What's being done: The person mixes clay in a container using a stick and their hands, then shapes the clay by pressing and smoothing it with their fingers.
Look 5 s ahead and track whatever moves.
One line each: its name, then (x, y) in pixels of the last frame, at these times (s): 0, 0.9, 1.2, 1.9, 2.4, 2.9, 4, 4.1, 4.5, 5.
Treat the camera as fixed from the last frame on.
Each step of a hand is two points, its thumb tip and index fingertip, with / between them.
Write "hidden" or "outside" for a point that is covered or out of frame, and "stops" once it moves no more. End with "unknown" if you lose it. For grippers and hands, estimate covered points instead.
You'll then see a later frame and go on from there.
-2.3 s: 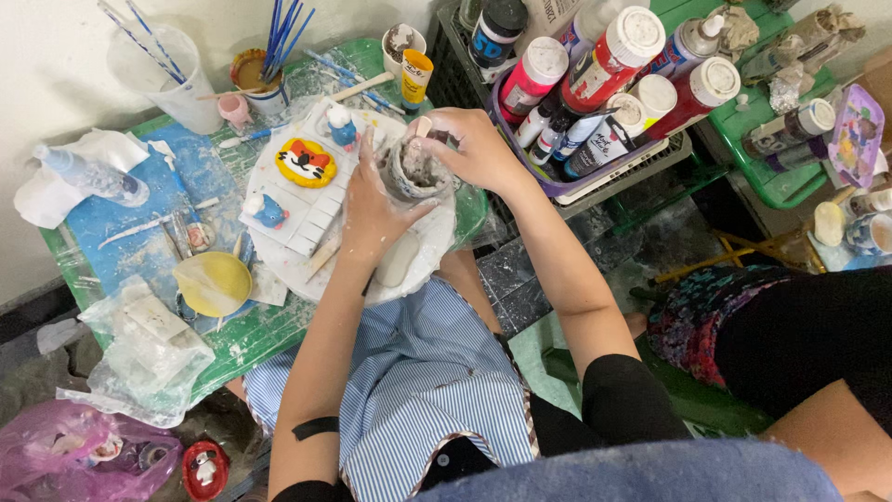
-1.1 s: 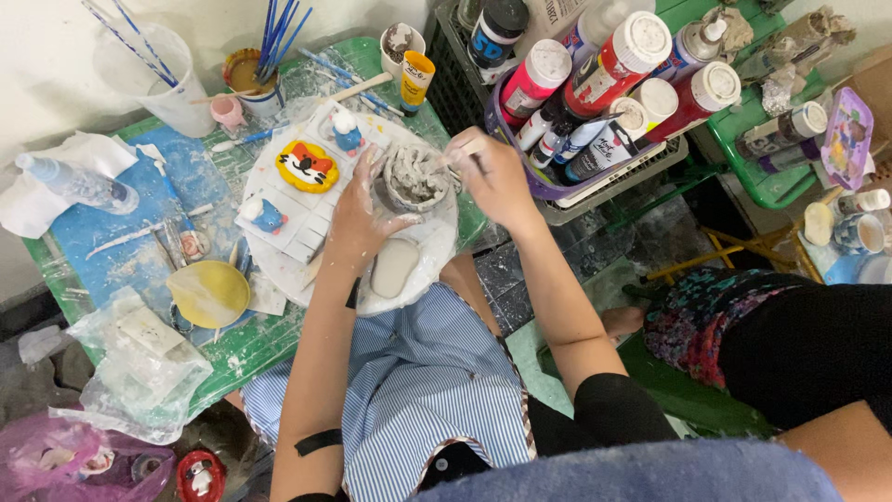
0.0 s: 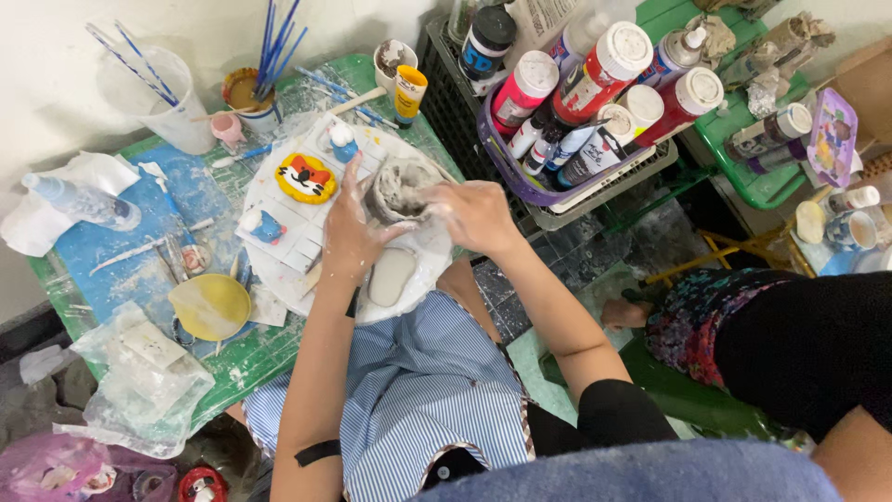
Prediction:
small tub of grey clay: (404, 191) (410, 196) (408, 196) (398, 199) (405, 212) (406, 198) (396, 199) stops
wooden mixing stick: (425, 204) (447, 180) (427, 183) (411, 188) (423, 218) (436, 205) (423, 163) (422, 164) (438, 164) (417, 191)
left hand: (414, 230)/(356, 153) (414, 233)/(360, 163) (414, 233)/(362, 158) (407, 228)/(354, 163) (412, 259)/(368, 157) (413, 242)/(362, 153) (410, 239)/(364, 167) stops
right hand: (434, 204)/(427, 197) (467, 168)/(455, 174) (440, 164)/(434, 173) (419, 186)/(410, 179) (438, 213)/(428, 211) (450, 196)/(442, 194) (426, 152)/(424, 157) (423, 155)/(424, 158) (441, 144)/(437, 166) (424, 180)/(418, 178)

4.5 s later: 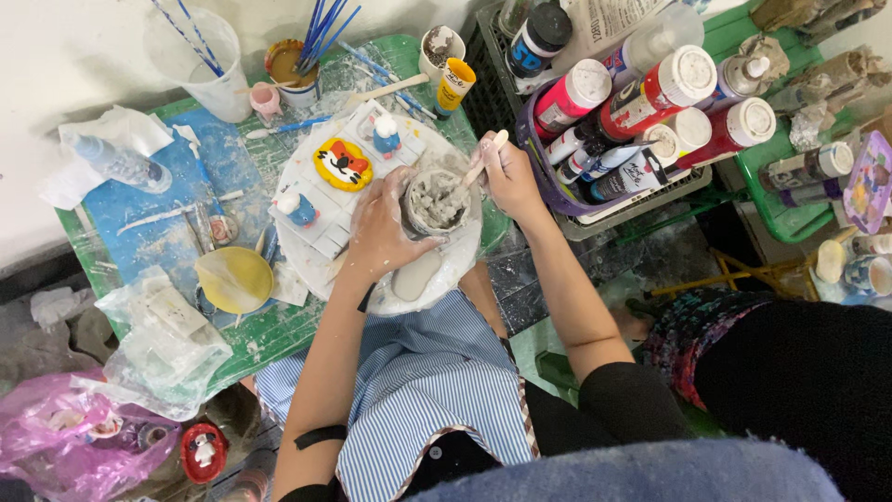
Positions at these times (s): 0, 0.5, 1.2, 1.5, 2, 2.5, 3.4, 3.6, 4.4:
wooden mixing stick: (478, 166) (460, 197) (482, 223) (494, 218) (526, 209) (497, 219) (516, 186) (511, 191) (470, 170)
right hand: (484, 146)/(476, 167) (469, 186)/(463, 184) (501, 226)/(492, 239) (534, 212)/(520, 232) (564, 215)/(548, 215) (533, 236)/(516, 230) (569, 199)/(548, 199) (570, 202)/(545, 202) (518, 146)/(496, 164)

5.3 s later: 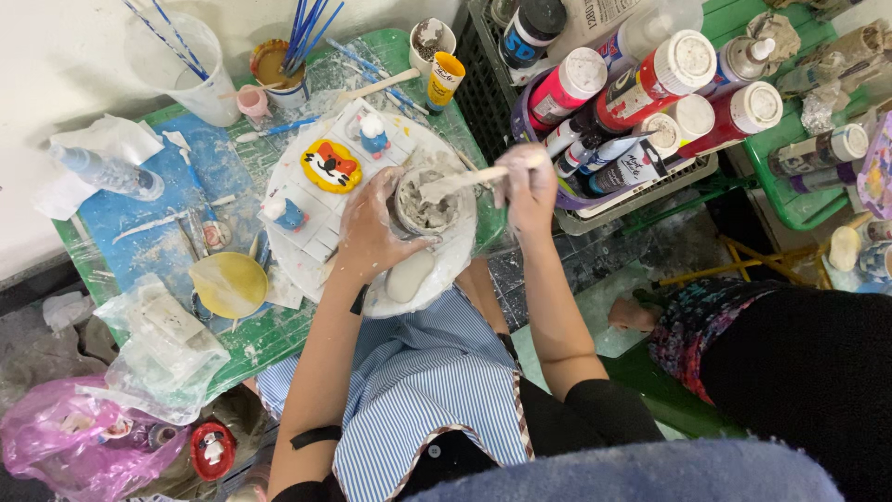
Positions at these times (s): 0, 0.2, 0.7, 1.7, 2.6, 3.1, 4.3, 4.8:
wooden mixing stick: (470, 180) (448, 165) (417, 142) stops
right hand: (510, 159)/(504, 162) (452, 141)/(454, 144) (460, 154)/(446, 128) (461, 197)/(454, 156) (472, 220)/(452, 179) (473, 219)/(474, 178) (449, 233)/(458, 191) (423, 242)/(448, 192)

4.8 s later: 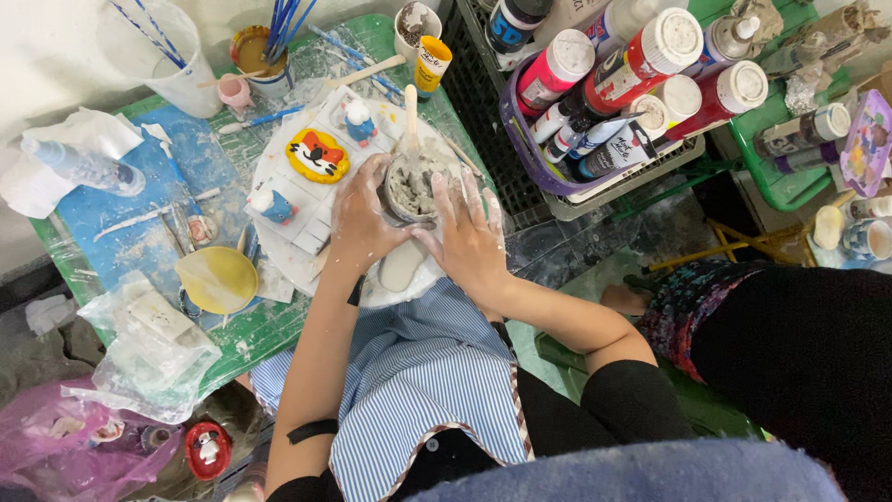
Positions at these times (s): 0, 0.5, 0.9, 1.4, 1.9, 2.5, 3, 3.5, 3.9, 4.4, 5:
left hand: (422, 225)/(382, 156) (425, 227)/(379, 156) (425, 231)/(378, 155) (427, 230)/(375, 155) (426, 231)/(376, 157) (424, 232)/(377, 158) (433, 228)/(379, 160) (419, 231)/(380, 156) (414, 240)/(367, 151) (420, 229)/(353, 156) (415, 234)/(366, 146)
right hand: (414, 231)/(438, 178) (409, 240)/(429, 179) (474, 213)/(515, 151) (469, 228)/(492, 174) (469, 217)/(487, 167) (476, 213)/(497, 166) (464, 226)/(486, 184) (461, 235)/(475, 196) (465, 230)/(473, 192) (459, 232)/(463, 198) (461, 232)/(471, 193)

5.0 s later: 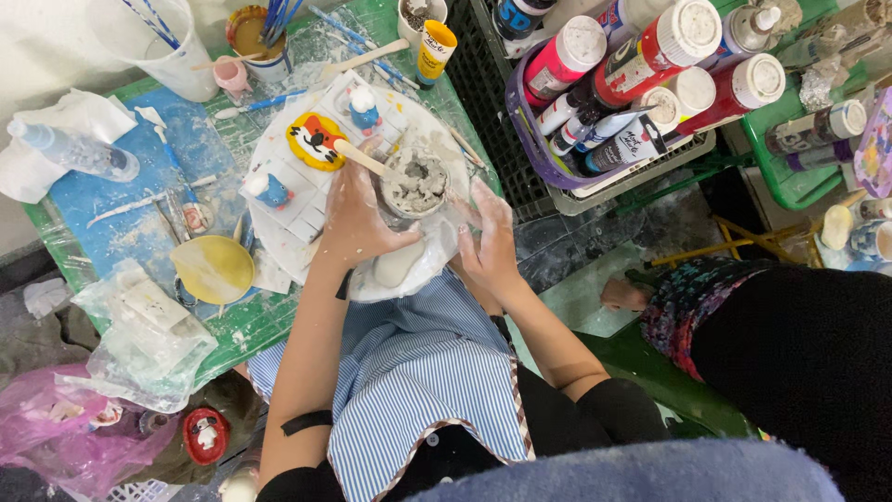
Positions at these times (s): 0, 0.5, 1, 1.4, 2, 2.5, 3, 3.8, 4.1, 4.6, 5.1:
left hand: (418, 229)/(370, 137) (428, 222)/(363, 136) (420, 228)/(373, 135) (421, 227)/(361, 133) (419, 234)/(367, 136) (434, 221)/(372, 137) (434, 225)/(368, 140) (426, 227)/(365, 141) stops
right hand: (464, 228)/(476, 189) (458, 231)/(473, 192) (463, 224)/(469, 189) (463, 226)/(465, 194) (459, 232)/(467, 199) (452, 240)/(462, 202) (452, 250)/(466, 207) (461, 201)/(465, 161) (461, 206)/(470, 163) (461, 207)/(473, 160) (472, 231)/(478, 200)

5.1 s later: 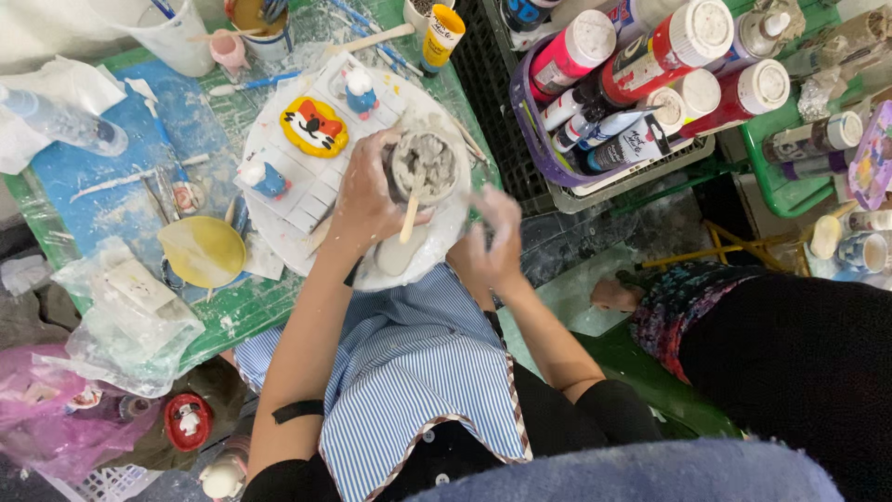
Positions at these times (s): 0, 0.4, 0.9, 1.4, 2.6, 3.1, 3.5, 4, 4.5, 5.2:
small tub of grey clay: (421, 167) (400, 189) stops
left hand: (431, 210)/(392, 133) (376, 225)/(356, 166) (358, 289)/(344, 263) (359, 290)/(348, 264) (364, 288)/(353, 268) (365, 286)/(355, 269) (367, 289)/(354, 271) (347, 287)/(338, 270) (336, 286)/(330, 269) (323, 273)/(315, 258)
right hand: (476, 223)/(483, 192) (425, 269)/(419, 239) (419, 290)/(411, 274) (410, 287)/(403, 255) (416, 284)/(419, 245) (424, 282)/(429, 241) (411, 289)/(408, 251) (434, 247)/(429, 231) (431, 258)/(441, 239) (448, 178)/(465, 155)

